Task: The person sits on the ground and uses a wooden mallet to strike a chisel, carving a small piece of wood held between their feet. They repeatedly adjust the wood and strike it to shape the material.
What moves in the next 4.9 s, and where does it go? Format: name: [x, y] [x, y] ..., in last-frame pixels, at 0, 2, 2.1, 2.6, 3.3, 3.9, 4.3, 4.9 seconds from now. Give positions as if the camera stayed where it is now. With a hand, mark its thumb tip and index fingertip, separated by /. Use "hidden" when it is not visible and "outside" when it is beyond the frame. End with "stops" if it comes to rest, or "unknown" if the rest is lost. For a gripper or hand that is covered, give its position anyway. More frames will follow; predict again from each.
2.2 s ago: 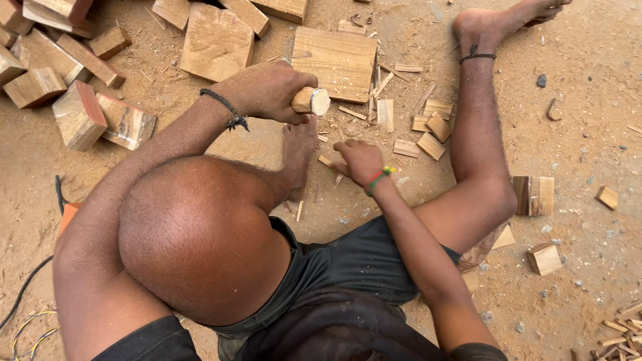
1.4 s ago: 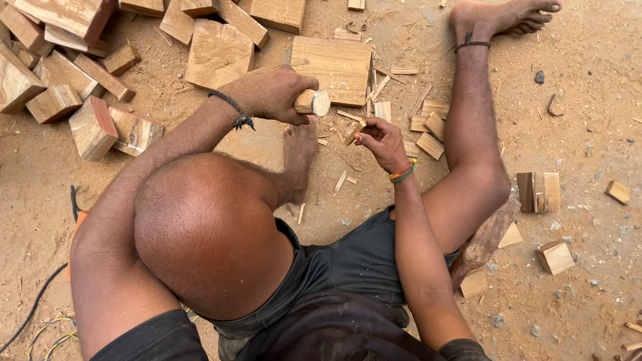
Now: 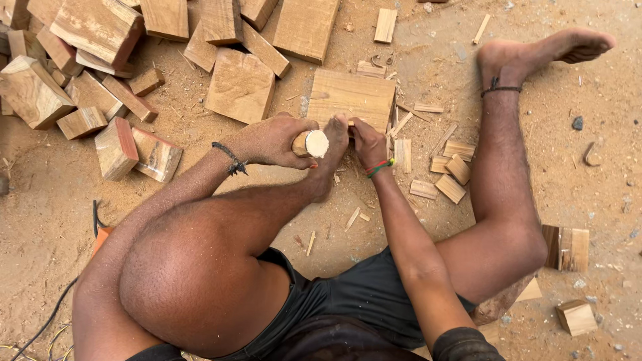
wooden-handled chisel: [308, 144] [459, 18] [445, 41] [385, 77] [361, 67] [378, 88] [386, 86] [381, 99]
left hand: [313, 169]/[313, 143] [467, 50]/[442, 44] [466, 70]/[448, 38] [404, 103]/[404, 63] [387, 86]/[376, 54] [392, 107]/[388, 69] [402, 106]/[399, 72] [392, 114]/[391, 88]
right hand: [357, 124]/[356, 115] [471, 127]/[465, 122] [481, 139]/[476, 135] [478, 149]/[472, 146] [463, 142]/[459, 140] [430, 114]/[425, 114] [340, 28]/[369, 43] [319, 48]/[364, 61]

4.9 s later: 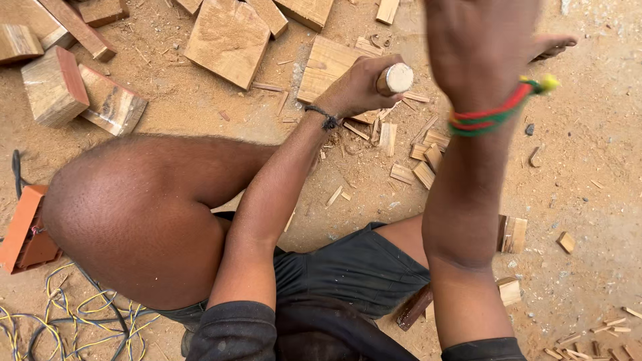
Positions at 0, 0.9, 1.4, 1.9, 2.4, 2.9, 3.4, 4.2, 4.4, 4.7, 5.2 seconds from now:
wooden-handled chisel: [393, 81] [379, 70] [371, 64] [375, 60] [391, 71] [422, 69] [462, 121] [430, 93] [413, 103] [406, 94] [394, 77]
dark wooden mallet: [415, 305] [415, 305] [415, 305] [415, 305] [415, 305] [415, 305] [493, 332] [476, 278] [466, 289] [490, 273] [490, 273]
small thin wood piece: hidden hidden hidden [355, 111] [482, 182] hidden hidden hidden hidden hidden hidden
left hand: [401, 98]/[405, 72] [399, 106]/[399, 77] [394, 78]/[386, 57] [398, 65]/[385, 47] [418, 76]/[403, 59] [450, 84]/[436, 50] [487, 127]/[477, 105] [475, 102]/[460, 82] [455, 111]/[439, 92] [443, 97]/[426, 79] [429, 73]/[416, 54]
right hand: [380, 12]/[405, 38] [361, 23]/[379, 60] [425, 74]/[413, 73] [361, 119]/[364, 109] [482, 195]/[484, 197] [470, 322]/[479, 334] [415, 263]/[452, 283] [421, 271]/[457, 286] [421, 302]/[441, 308] [509, 262]/[521, 258] [435, 152]/[426, 148]

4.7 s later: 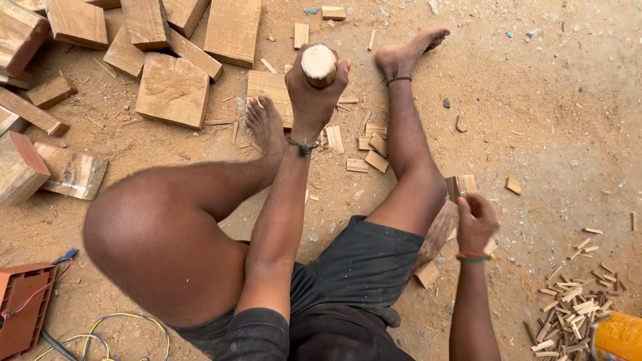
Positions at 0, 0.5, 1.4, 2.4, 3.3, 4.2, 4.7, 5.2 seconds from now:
wooden-handled chisel: [319, 67] [306, 57] [267, 70] [278, 75] [287, 70] [330, 78] [309, 33] [348, 89]
dark wooden mallet: [437, 235] [437, 235] [437, 235] [437, 235] [437, 235] [450, 230] [443, 237] [451, 240]
small rectangular wood block: [378, 144] hidden hidden [301, 107] hidden hidden hidden hidden
left hand: [346, 62]/[329, 52] [331, 49]/[316, 36] [289, 56]/[274, 51] [298, 66]/[282, 60] [314, 66]/[298, 54] [345, 85]/[336, 65] [330, 41]/[318, 25] [354, 97]/[351, 79]
right hand: [456, 200]/[464, 194] [372, 136]/[365, 136] [320, 82]/[319, 81] [302, 105]/[302, 107] [335, 112]/[334, 107] [440, 234]/[442, 250] [410, 261]/[424, 265] [436, 260]/[453, 265]

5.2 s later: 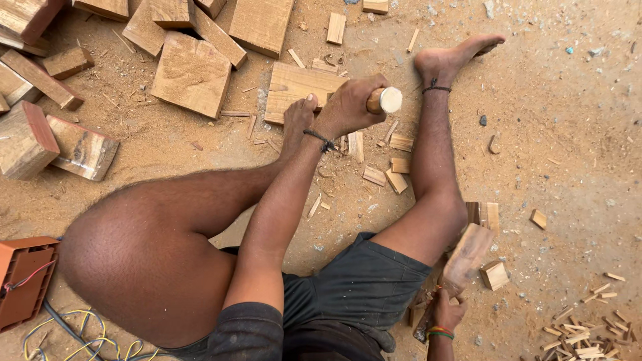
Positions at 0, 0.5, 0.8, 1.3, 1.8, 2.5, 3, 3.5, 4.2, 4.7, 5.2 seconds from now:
wooden-handled chisel: [382, 101] [355, 68] [361, 68] [370, 66] [370, 72] [370, 80] [363, 75] [352, 68] [369, 55] [365, 67] [365, 77]
dark wooden mallet: [461, 267] [603, 261] [590, 173] [424, 48] [389, 71] [526, 85] [509, 84] [523, 92] [535, 100] [532, 104] [392, 68]
left hand: [388, 111]/[388, 92] [373, 85]/[366, 56] [376, 85]/[370, 51] [378, 87]/[377, 61] [360, 104]/[354, 93] [377, 97]/[380, 70] [371, 93]/[371, 70] [368, 84]/[364, 52] [378, 80]/[377, 49] [377, 87]/[375, 61] [358, 97]/[356, 81]
right hand: [442, 282]/[458, 289] [557, 241]/[600, 255] [563, 164]/[624, 178] [447, 128]/[501, 88] [432, 134]/[458, 80] [469, 151]/[516, 138] [455, 151]/[502, 136] [462, 154]/[509, 142] [464, 153]/[507, 149] [484, 135]/[545, 129] [429, 128]/[463, 79]

